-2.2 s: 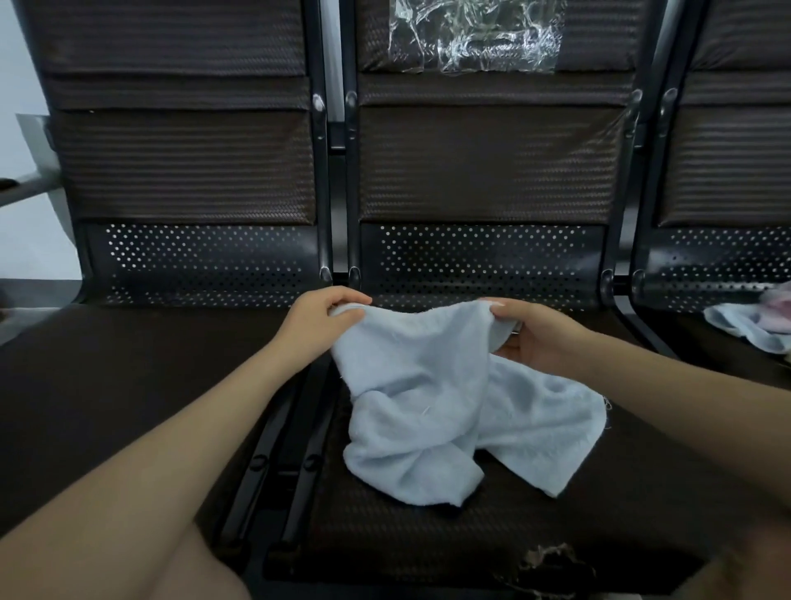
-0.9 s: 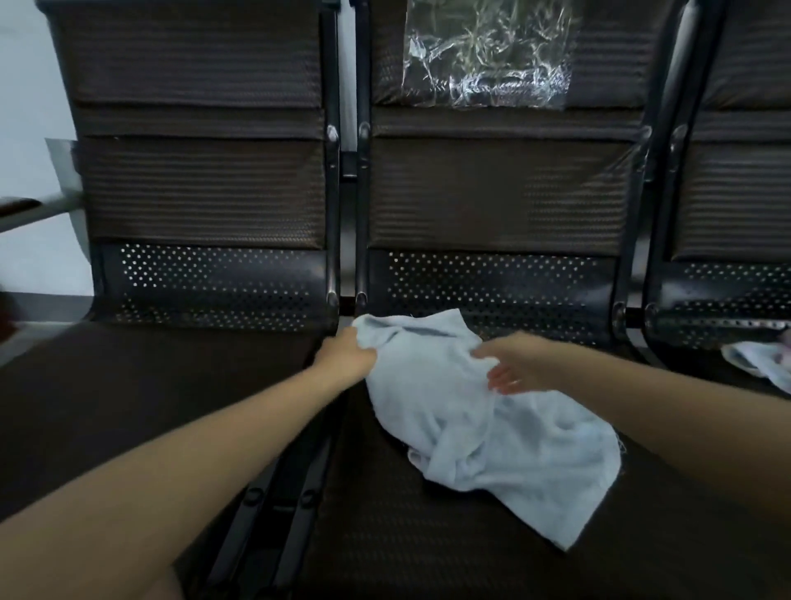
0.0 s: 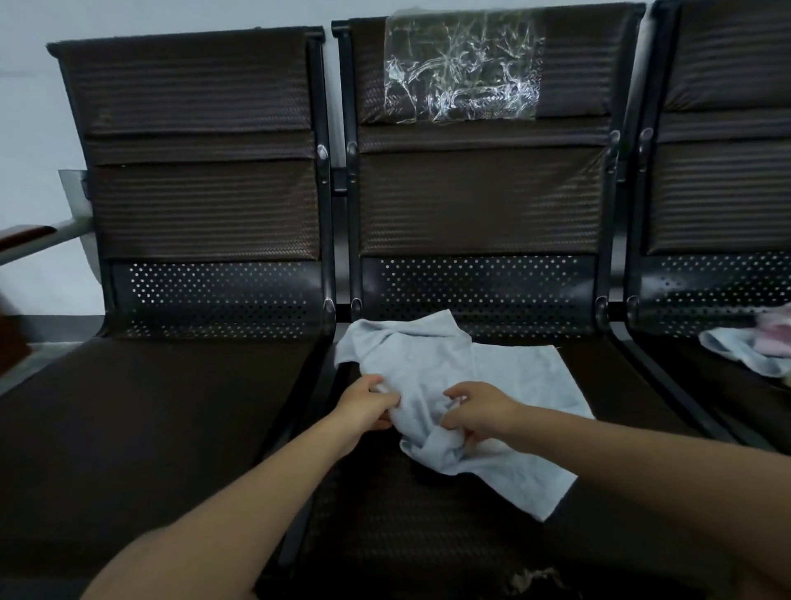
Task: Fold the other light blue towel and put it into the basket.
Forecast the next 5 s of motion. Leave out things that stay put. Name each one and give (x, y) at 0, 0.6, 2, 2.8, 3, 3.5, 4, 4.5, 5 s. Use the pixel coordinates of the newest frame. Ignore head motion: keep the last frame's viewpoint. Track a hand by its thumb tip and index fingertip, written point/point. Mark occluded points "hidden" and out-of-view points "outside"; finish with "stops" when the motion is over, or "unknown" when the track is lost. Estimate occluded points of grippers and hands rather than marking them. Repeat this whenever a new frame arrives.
light blue towel: (435, 408) (499, 380) (464, 377) (446, 420) (452, 419) (455, 417) (459, 421) (462, 426) (497, 486)
left hand: (400, 396)/(386, 377) (399, 393)/(402, 381) (391, 312)/(393, 286) (413, 492)/(402, 441) (428, 517)/(411, 450) (428, 504)/(418, 436) (429, 483)/(425, 438) (413, 433)/(429, 420) (388, 476)/(379, 434)
right hand: (443, 422)/(440, 398) (530, 332)/(531, 337) (556, 301)/(541, 293) (569, 461)/(554, 407) (568, 452)/(547, 432) (576, 464)/(554, 434) (578, 404)/(556, 395) (582, 449)/(555, 433) (637, 445)/(615, 425)

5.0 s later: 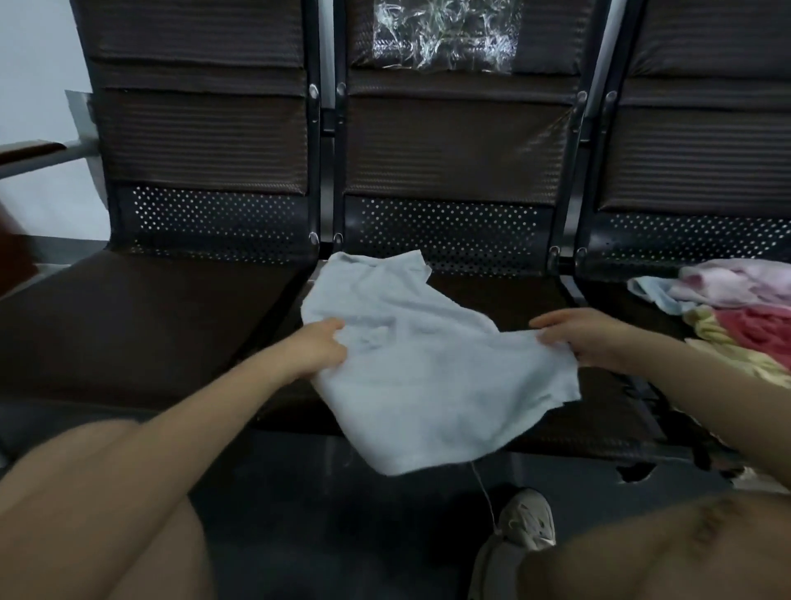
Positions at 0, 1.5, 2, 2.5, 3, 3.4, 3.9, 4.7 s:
light blue towel: (426, 365) (420, 361) (441, 366) (444, 367) (437, 367) (427, 356) (416, 354) (414, 338)
left hand: (342, 349)/(339, 324) (352, 309)/(357, 296) (366, 311)/(375, 306) (349, 305)/(362, 298) (376, 290)/(376, 273) (408, 398)/(430, 350) (352, 316)/(355, 288) (372, 354)/(386, 353)
right hand: (535, 340)/(525, 329) (468, 304)/(466, 294) (499, 320)/(505, 317) (466, 313)/(469, 292) (465, 291)/(479, 275) (471, 362)/(461, 344) (476, 368)/(465, 345) (435, 391)/(428, 370)

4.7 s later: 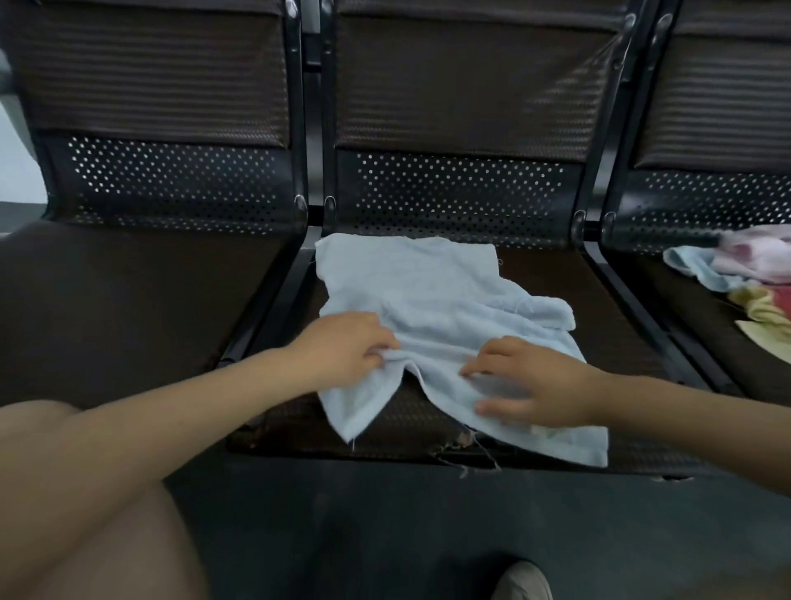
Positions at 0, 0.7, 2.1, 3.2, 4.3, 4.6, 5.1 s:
light blue towel: (439, 334) (434, 313) (430, 294) (480, 363) stops
left hand: (386, 354)/(402, 350) (385, 346)/(407, 341) (340, 239)/(329, 230) (359, 321)/(377, 305) (347, 282)/(355, 278) (342, 276)/(354, 274) (346, 292)/(349, 273)
right hand: (472, 406)/(456, 372) (418, 378)/(415, 348) (502, 253)/(501, 239) (558, 307)/(551, 301) (523, 291)/(529, 298) (519, 282)/(521, 292) (518, 279)/(516, 269)

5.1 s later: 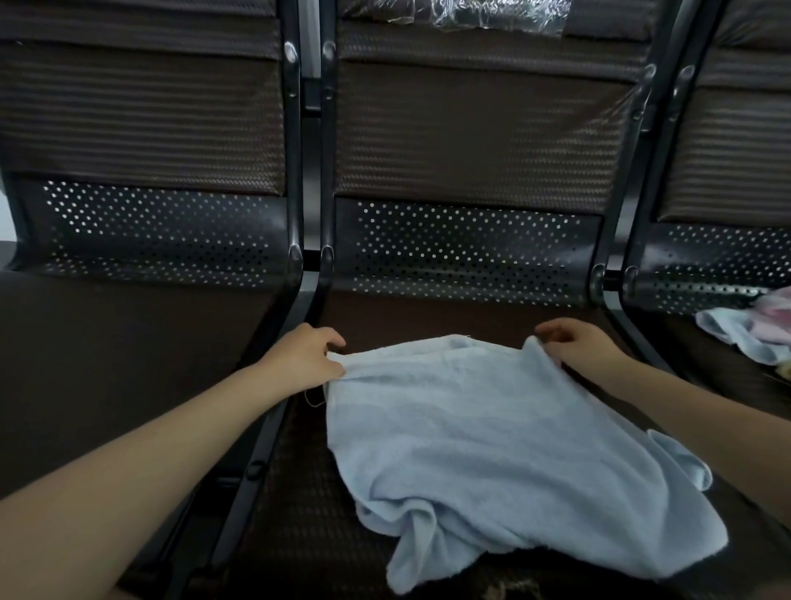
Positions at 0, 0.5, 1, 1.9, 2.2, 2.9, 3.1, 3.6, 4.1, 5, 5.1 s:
light blue towel: (494, 452) (491, 454) (490, 453) (509, 238) (566, 254) (438, 463) (421, 505) (434, 499) (450, 511) (444, 524) (449, 528)
left hand: (343, 366)/(347, 340) (349, 367)/(357, 357) (366, 365)/(364, 360) outside outside (325, 265)/(340, 252) (363, 385)/(378, 380) (391, 435)/(390, 385) (402, 501)/(438, 465) (436, 486)/(455, 467) (438, 493)/(455, 449)
right hand: (539, 349)/(536, 335) (525, 365)/(529, 349) (534, 362)/(525, 350) outside outside (630, 292)/(608, 284) (620, 421)/(592, 411) (519, 417)/(514, 396) (559, 436)/(545, 435) (580, 443)/(579, 442) (583, 443)/(581, 442)

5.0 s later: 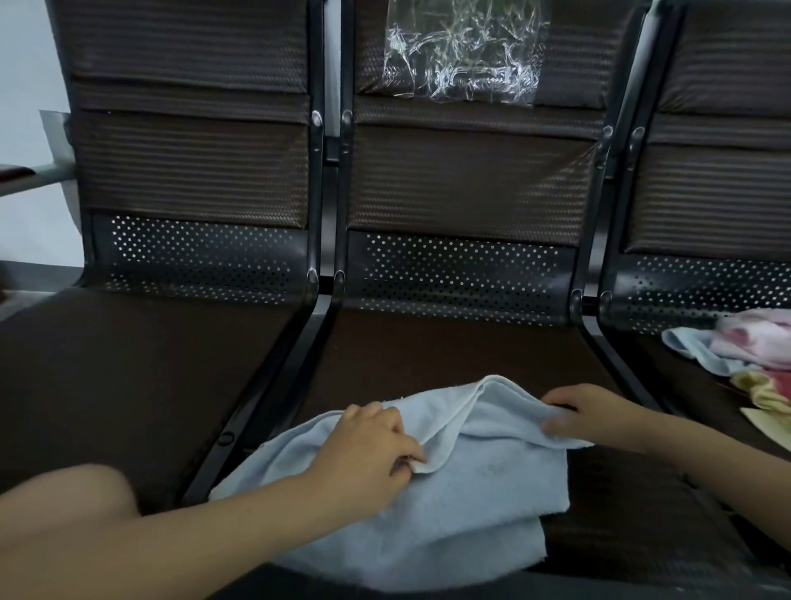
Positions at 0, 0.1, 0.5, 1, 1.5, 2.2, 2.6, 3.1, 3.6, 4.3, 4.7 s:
light blue towel: (426, 489) (430, 491) (420, 487) (418, 485) (408, 474) (423, 326) (462, 191) (440, 288) (426, 382) (417, 384) (420, 386)
left hand: (418, 448)/(435, 439) (418, 448)/(436, 424) (416, 433)/(433, 410) (391, 428)/(417, 413) (365, 367)/(384, 361) (212, 83)/(218, 47) outside (297, 105)/(312, 97) (338, 260)/(353, 257) (329, 370)/(324, 343) (312, 399)/(309, 374)
right hand: (543, 428)/(543, 429) (545, 429)/(545, 430) (576, 432)/(565, 427) (566, 431)/(560, 428) (563, 399)/(560, 407) (683, 107)/(671, 75) outside (598, 91)/(577, 72) (513, 283)/(505, 280) (483, 349)/(487, 349) (528, 437)/(537, 402)

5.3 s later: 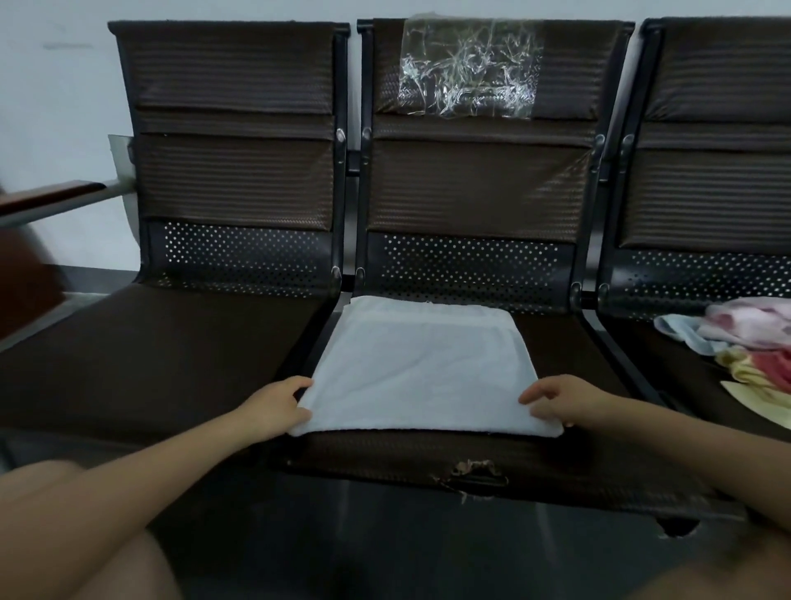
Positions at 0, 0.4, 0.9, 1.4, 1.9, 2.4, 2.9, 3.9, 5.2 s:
light blue towel: (426, 369) (427, 371) (422, 371) (422, 356) (429, 356) (440, 361) (442, 411) (442, 390) (398, 382)
left hand: (309, 410)/(311, 377) (312, 409)/(319, 369) (354, 415)/(372, 388) (398, 402)/(413, 383) (362, 403)/(385, 369) (335, 372)/(354, 348) (347, 368)/(364, 354) (404, 340)/(406, 317) (390, 360)/(393, 352)
right hand: (531, 408)/(519, 401) (550, 428)/(535, 425) (488, 430)/(476, 414) (470, 386)/(466, 388) (526, 387)/(514, 381) (551, 389)/(530, 374) (545, 368)/(523, 366) (510, 375)/(534, 361) (427, 397)/(408, 381)

